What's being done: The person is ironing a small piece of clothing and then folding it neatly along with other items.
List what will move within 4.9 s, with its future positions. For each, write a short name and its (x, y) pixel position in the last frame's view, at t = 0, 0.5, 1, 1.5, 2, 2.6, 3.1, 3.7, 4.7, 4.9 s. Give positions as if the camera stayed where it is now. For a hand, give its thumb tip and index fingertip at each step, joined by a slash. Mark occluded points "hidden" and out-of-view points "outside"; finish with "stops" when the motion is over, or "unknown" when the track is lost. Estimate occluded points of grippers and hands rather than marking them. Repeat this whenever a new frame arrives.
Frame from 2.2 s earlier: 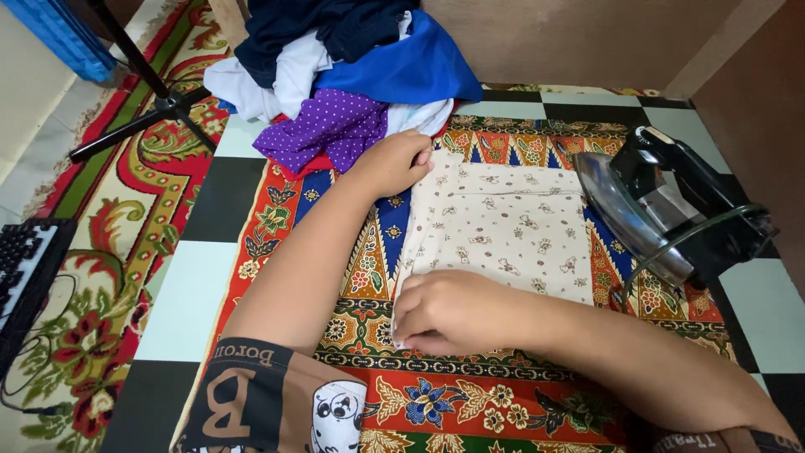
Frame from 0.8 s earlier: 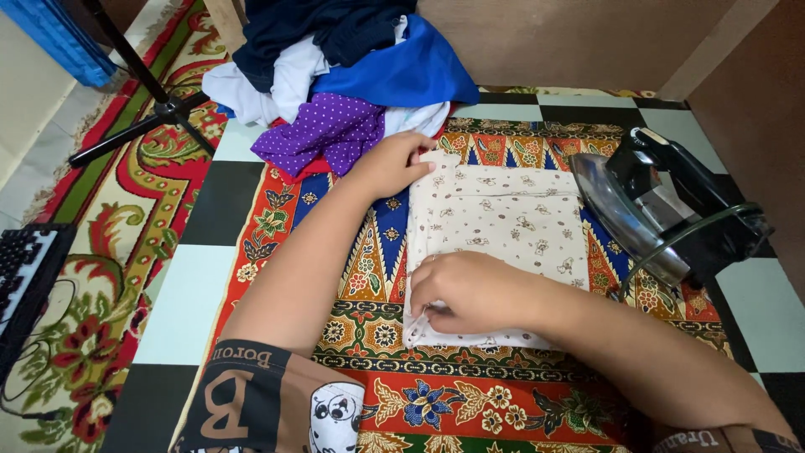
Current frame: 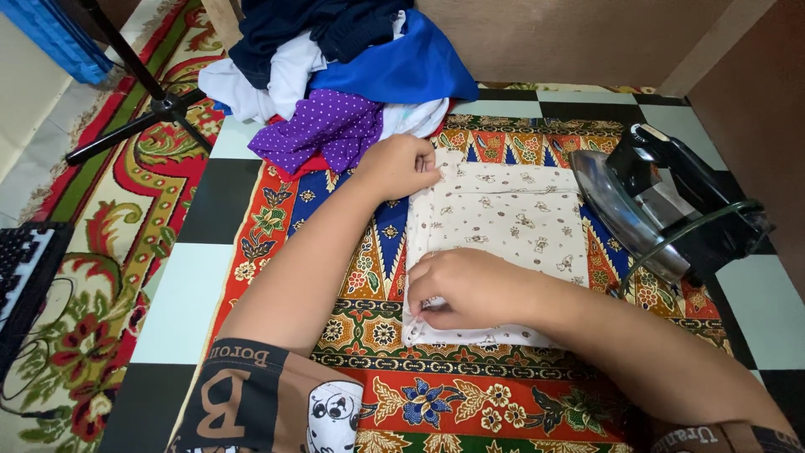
black and chrome clothes iron: (663, 211) (663, 211) (663, 211) (644, 194) (644, 171) (454, 217) (434, 263) (433, 291) (482, 215) (488, 205)
left hand: (438, 180)/(423, 174) (440, 171)/(433, 170) (431, 194)/(436, 167) (424, 190)/(432, 164) (417, 174)/(427, 169) stops
right hand: (427, 321)/(423, 316) (420, 328)/(419, 320) (449, 267)/(441, 263) (634, 159)/(645, 124) (648, 157)/(661, 104) (466, 192)/(422, 158) (464, 234)/(411, 221) (447, 270)/(392, 265) (494, 199)/(458, 164) (501, 184)/(470, 148)

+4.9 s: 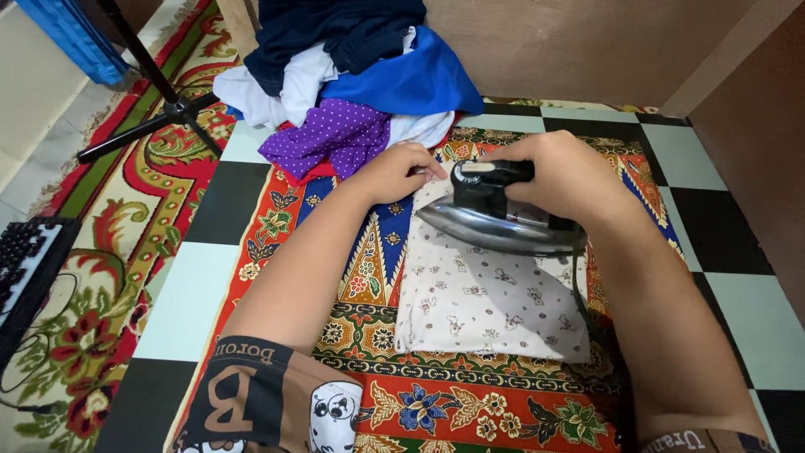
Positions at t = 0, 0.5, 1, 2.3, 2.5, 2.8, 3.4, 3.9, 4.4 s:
black and chrome clothes iron: (501, 214) (493, 201) (497, 201) (494, 193) stops
left hand: (430, 180)/(442, 176) (422, 173)/(439, 168) (414, 230)/(444, 159) (412, 230)/(445, 145) (412, 230)/(440, 146) (413, 231)/(448, 145) (411, 230)/(441, 140) (419, 230)/(441, 141) (421, 232)/(442, 136)
right hand: (513, 195)/(484, 159) (498, 181)/(480, 142) (473, 172)/(480, 147) (468, 153)/(488, 132) (468, 164)/(484, 137) (471, 151)/(492, 131) (463, 156)/(482, 134) (466, 165)/(484, 138) (467, 157)/(486, 133)

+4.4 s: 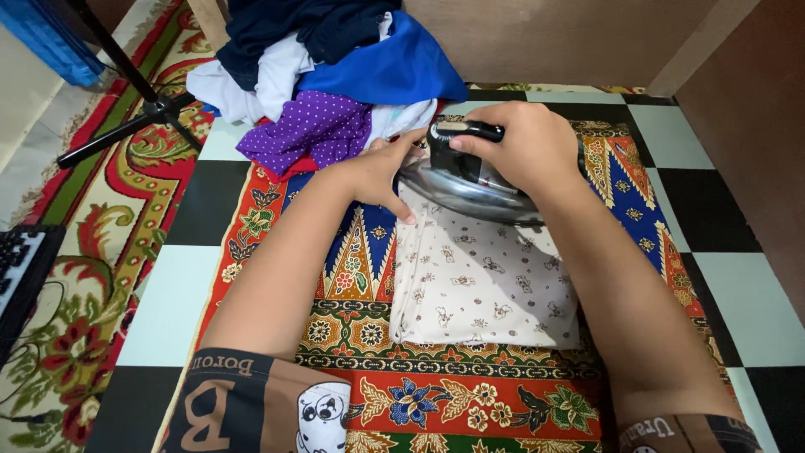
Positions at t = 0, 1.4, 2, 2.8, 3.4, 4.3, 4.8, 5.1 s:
black and chrome clothes iron: (475, 180) (482, 181) (495, 177) (593, 182) (711, 212) stops
left hand: (407, 225)/(426, 126) (407, 227)/(430, 138) (407, 234)/(433, 144) (402, 233)/(429, 169) (467, 223)/(460, 169) (452, 240)/(426, 226) (424, 300)/(392, 276) (397, 306)/(396, 276)
right hand: (450, 147)/(469, 121) (455, 149)/(473, 124) (478, 147)/(498, 121) (588, 155)/(599, 123) (504, 193)/(509, 174) (497, 263)/(494, 248) (483, 347)/(478, 308) (486, 353)/(473, 314)

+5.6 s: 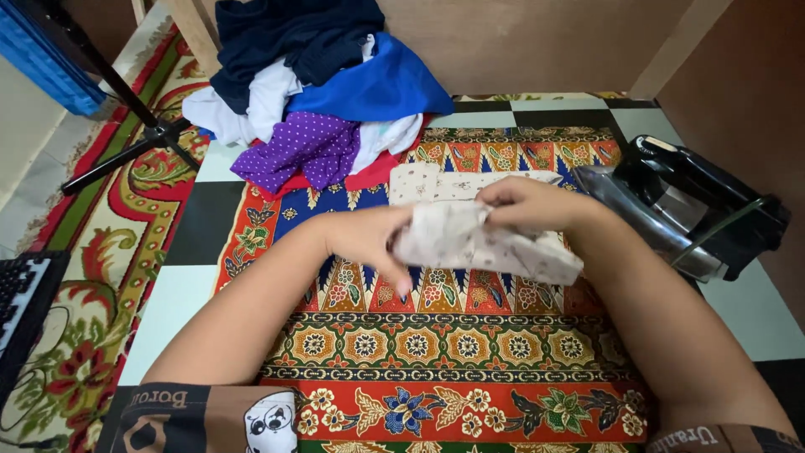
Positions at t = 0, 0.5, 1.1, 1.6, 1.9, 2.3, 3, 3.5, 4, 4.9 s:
cream patterned small garment: (478, 233) (481, 224) (482, 224) (481, 222) (478, 215) (478, 216) (475, 215) (476, 216) (475, 211) (476, 182)
left hand: (398, 300)/(437, 242) (418, 209)/(422, 195) (427, 210)/(391, 187) (425, 206)/(408, 196) (397, 179)/(401, 173) (401, 185)/(408, 179) (401, 183)/(406, 176) (408, 191)/(407, 189) (411, 181)/(415, 178) (417, 178)/(413, 148)
right hand: (493, 230)/(486, 232) (526, 241)/(513, 226) (525, 239)/(514, 226) (522, 235)/(512, 223) (517, 209)/(509, 200) (513, 202)/(506, 196) (505, 204)/(499, 195) (504, 205)/(499, 198) (518, 192)/(508, 187) (525, 182)/(527, 126)

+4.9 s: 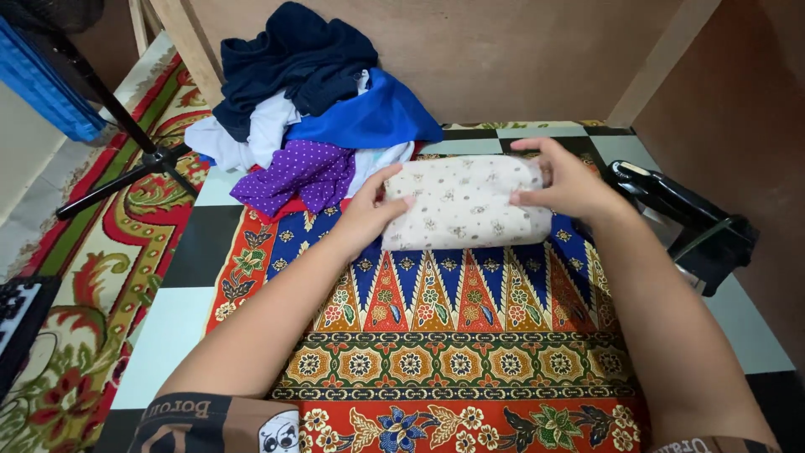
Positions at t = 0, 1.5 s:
left hand: (409, 199)/(405, 170) (414, 224)/(400, 181)
right hand: (512, 201)/(512, 149) (515, 222)/(510, 170)

